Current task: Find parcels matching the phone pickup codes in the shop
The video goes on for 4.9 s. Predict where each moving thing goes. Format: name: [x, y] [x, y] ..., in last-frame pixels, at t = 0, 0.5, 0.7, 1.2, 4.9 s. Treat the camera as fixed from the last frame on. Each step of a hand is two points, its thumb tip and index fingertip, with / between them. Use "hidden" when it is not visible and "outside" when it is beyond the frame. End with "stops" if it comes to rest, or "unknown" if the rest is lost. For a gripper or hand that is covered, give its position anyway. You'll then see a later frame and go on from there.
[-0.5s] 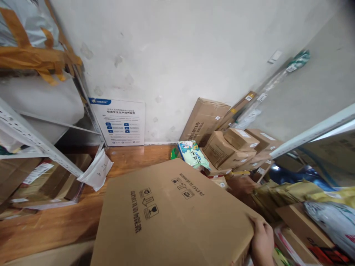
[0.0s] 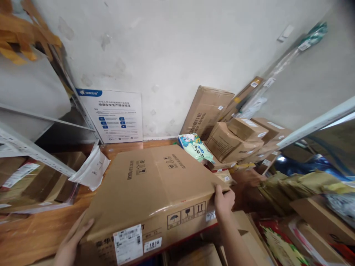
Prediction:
large flat cardboard box with handling symbols: [155, 199] [144, 185] [138, 180] [142, 178] [154, 153]
right hand: [216, 182]/[218, 186] [192, 166]/[199, 168] [184, 159]/[192, 160] [171, 174]/[187, 162] outside

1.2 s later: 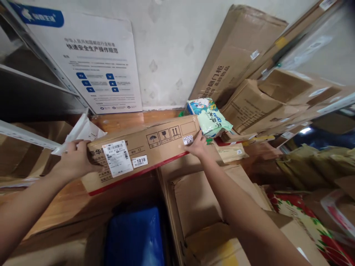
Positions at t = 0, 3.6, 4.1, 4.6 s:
large flat cardboard box with handling symbols: [144, 151] [155, 125] stops

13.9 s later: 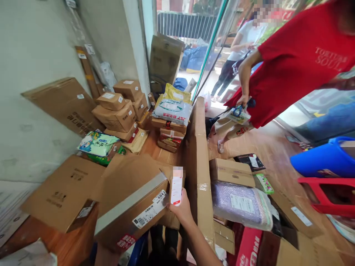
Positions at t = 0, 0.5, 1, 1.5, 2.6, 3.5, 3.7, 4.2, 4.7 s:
smartphone: [177, 187] [167, 216] [173, 229] [185, 257] [143, 247] [141, 253] [144, 251] [144, 247] [140, 248]
right hand: [168, 202]/[175, 190] [160, 232]/[166, 224] unknown

